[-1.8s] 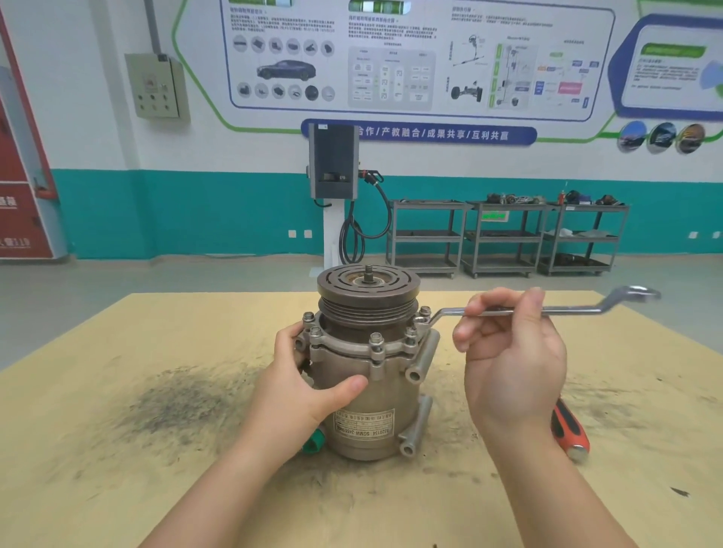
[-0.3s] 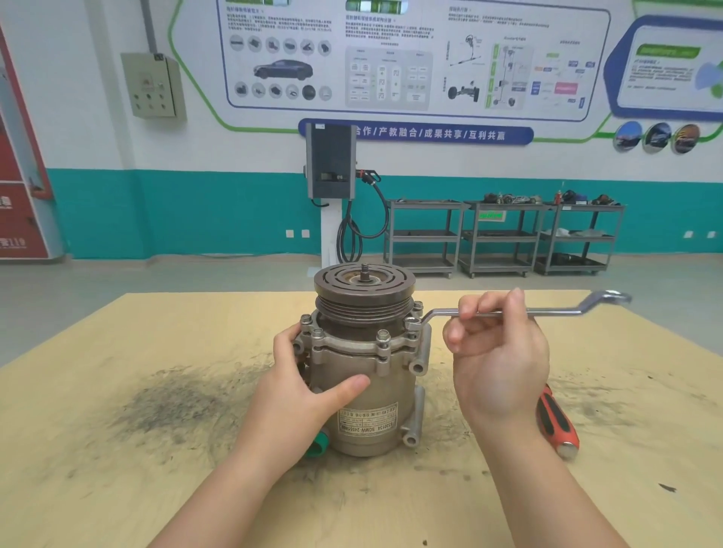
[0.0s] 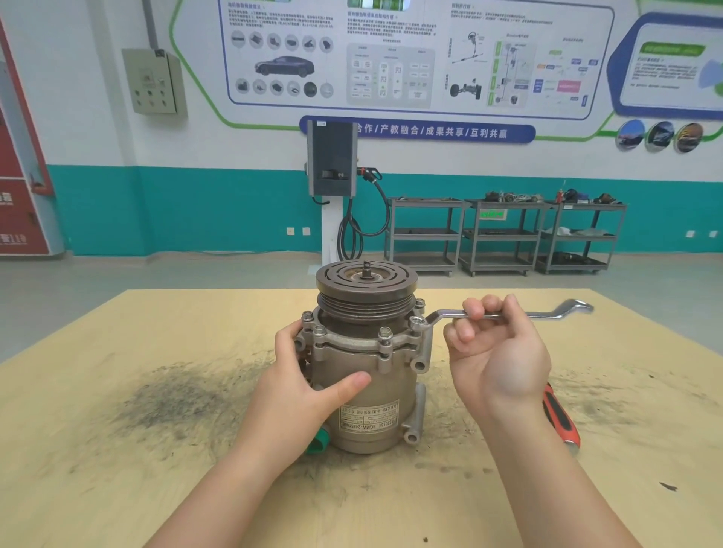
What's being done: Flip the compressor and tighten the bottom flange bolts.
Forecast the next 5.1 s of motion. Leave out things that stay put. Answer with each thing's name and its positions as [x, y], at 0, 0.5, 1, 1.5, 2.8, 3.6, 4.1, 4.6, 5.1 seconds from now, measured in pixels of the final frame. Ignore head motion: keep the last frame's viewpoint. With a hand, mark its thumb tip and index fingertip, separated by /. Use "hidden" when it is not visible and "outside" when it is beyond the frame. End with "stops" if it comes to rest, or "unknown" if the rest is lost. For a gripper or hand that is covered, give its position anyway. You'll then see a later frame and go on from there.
silver offset ring wrench: [503, 315] [328, 361] [499, 303] [494, 379] [348, 379] [479, 289] [523, 343] [317, 357] [518, 304]
left hand: [368, 381]/[310, 311] [353, 382]/[310, 324] [366, 379]/[307, 316] [367, 378]/[309, 317] [356, 376]/[314, 332] [365, 378]/[311, 316] [366, 379]/[309, 318] [337, 374]/[317, 334] [363, 381]/[309, 316]
right hand: [505, 296]/[488, 309] [329, 346]/[334, 337] [491, 290]/[476, 285] [440, 342]/[421, 351] [340, 349]/[346, 344] [487, 271]/[481, 284] [529, 318]/[498, 330] [331, 331]/[335, 330] [532, 282]/[511, 301]

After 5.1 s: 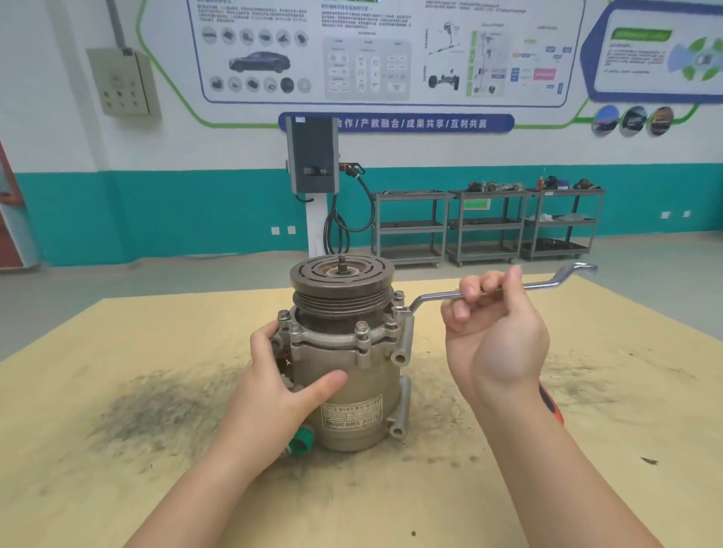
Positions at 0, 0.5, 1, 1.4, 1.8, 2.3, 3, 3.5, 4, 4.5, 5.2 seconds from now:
silver offset ring wrench: [495, 290] [459, 286] [405, 398] [342, 338] [495, 299] [479, 281] [355, 333] [478, 285] [356, 383] [488, 291] [489, 348]
left hand: [343, 378]/[286, 314] [339, 377]/[284, 311] [347, 371]/[287, 316] [343, 389]/[303, 337] [357, 367]/[288, 329] [350, 367]/[280, 299] [351, 367]/[292, 310] [339, 364]/[280, 298] [348, 378]/[284, 301] [341, 355]/[285, 300] [339, 351]/[298, 308]
right hand: [509, 268]/[487, 288] [474, 261]/[466, 283] [367, 357]/[362, 369] [328, 312]/[328, 317] [484, 293]/[478, 289] [477, 274]/[476, 270] [353, 305]/[343, 305] [494, 265]/[471, 278] [347, 342]/[346, 341] [497, 270]/[463, 285] [445, 311]/[402, 307]

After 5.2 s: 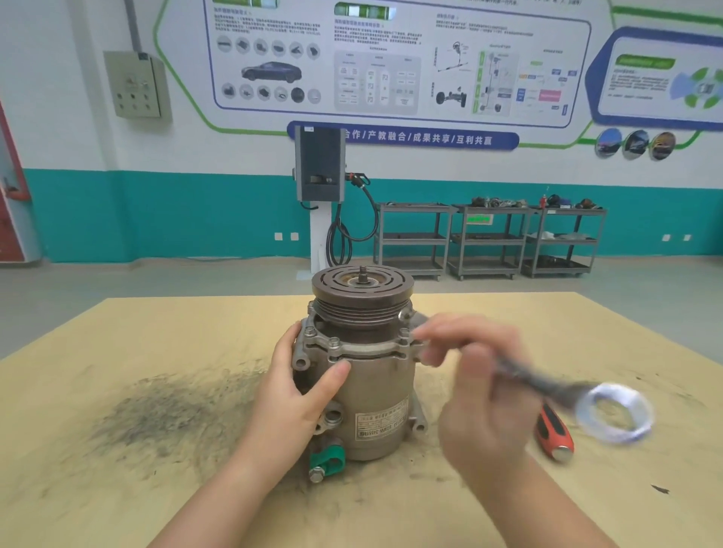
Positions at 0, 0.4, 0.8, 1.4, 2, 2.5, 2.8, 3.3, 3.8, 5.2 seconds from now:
silver offset ring wrench: [514, 369] [503, 303] [457, 388] [498, 306] [469, 299] [504, 337] [378, 391] [480, 312] [511, 339] [430, 398]
left hand: [352, 363]/[311, 317] [325, 356]/[301, 316] [328, 354]/[305, 313] [312, 342]/[293, 300] [360, 369]/[286, 298] [359, 370]/[291, 298] [358, 370]/[293, 295] [350, 372]/[296, 302] stops
right hand: [469, 330]/[426, 324] [511, 284]/[479, 294] [421, 345]/[399, 352] [493, 288]/[488, 290] [455, 286]/[466, 267] [487, 305]/[484, 315] [360, 364]/[367, 354] [478, 302]/[471, 307] [492, 315]/[471, 322] [395, 359]/[374, 357]

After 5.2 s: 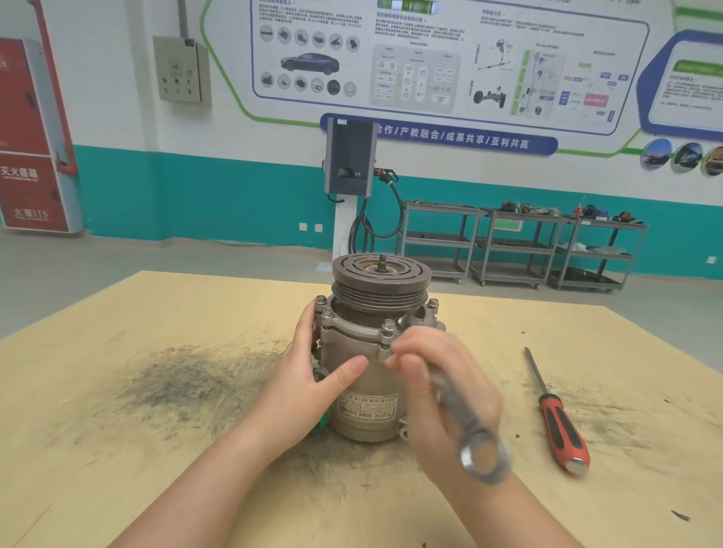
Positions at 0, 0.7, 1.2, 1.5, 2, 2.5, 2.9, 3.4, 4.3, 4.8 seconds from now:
silver offset ring wrench: [446, 390] [498, 300] [488, 310] [502, 366] [552, 319] [506, 308] [398, 385] [504, 312] [530, 352] [552, 303]
left hand: [366, 362]/[317, 287] [366, 359]/[316, 285] [363, 358]/[315, 287] [366, 357]/[318, 283] [369, 358]/[321, 290] [371, 362]/[320, 287] [369, 367]/[319, 290] [371, 362]/[320, 291] [370, 359]/[319, 290] [377, 362]/[324, 300]
right hand: [415, 347]/[393, 345] [500, 279]/[484, 292] [493, 293]/[480, 302] [458, 322]/[431, 330] [534, 295]/[500, 302] [508, 289]/[488, 303] [380, 354]/[389, 348] [506, 294]/[491, 306] [509, 316]/[462, 336] [513, 273]/[520, 257]

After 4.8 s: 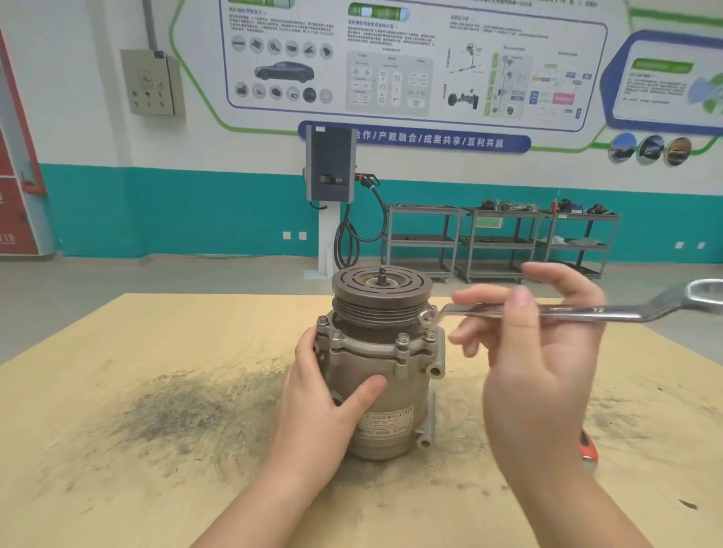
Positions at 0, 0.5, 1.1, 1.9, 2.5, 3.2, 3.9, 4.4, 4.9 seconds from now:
silver offset ring wrench: [565, 313] [506, 307] [363, 374] [505, 316] [322, 350] [514, 310] [366, 392] [500, 314] [366, 401]
left hand: [387, 379]/[324, 317] [388, 373]/[303, 307] [382, 381]/[319, 311] [376, 382]/[323, 303] [373, 383]/[326, 302] [373, 377]/[321, 308] [370, 375]/[320, 311] [364, 366]/[320, 306] [364, 380]/[332, 325]
right hand: [521, 284]/[530, 268] [491, 298]/[499, 280] [378, 344]/[380, 348] [503, 298]/[495, 306] [352, 326]/[355, 336] [516, 297]/[506, 304] [365, 348]/[364, 350] [492, 304]/[490, 315] [360, 351]/[363, 356]

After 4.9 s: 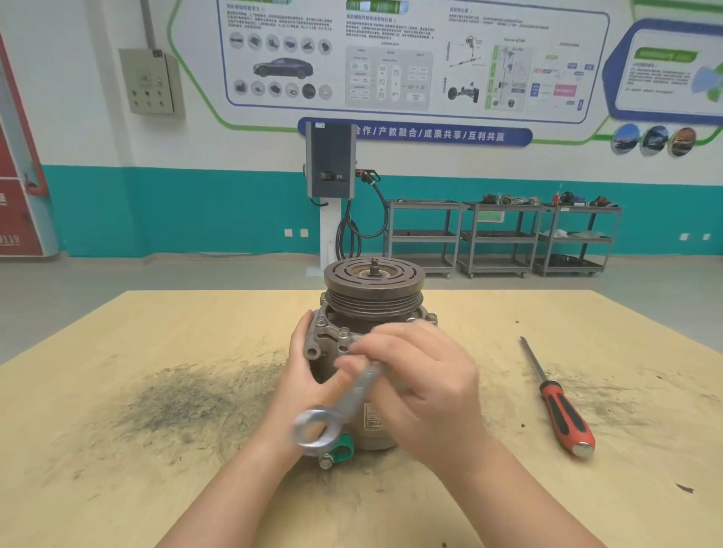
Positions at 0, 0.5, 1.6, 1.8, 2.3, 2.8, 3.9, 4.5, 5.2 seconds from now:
silver offset ring wrench: [361, 386] [520, 304] [508, 303] [515, 313] [443, 393] [527, 294] [305, 332] [490, 304] [484, 305]
left hand: [363, 369]/[330, 316] [375, 367]/[321, 302] [377, 364]/[317, 302] [373, 366]/[317, 299] [377, 366]/[319, 304] [367, 368]/[315, 303] [337, 380]/[337, 340] [366, 368]/[331, 309] [384, 408]/[307, 296]
right hand: [355, 338]/[359, 344] [510, 290]/[489, 306] [450, 281]/[436, 268] [501, 302]/[517, 285] [413, 351]/[403, 346] [506, 276]/[515, 263] [328, 332]/[332, 332] [481, 298]/[489, 292] [487, 284]/[480, 295]

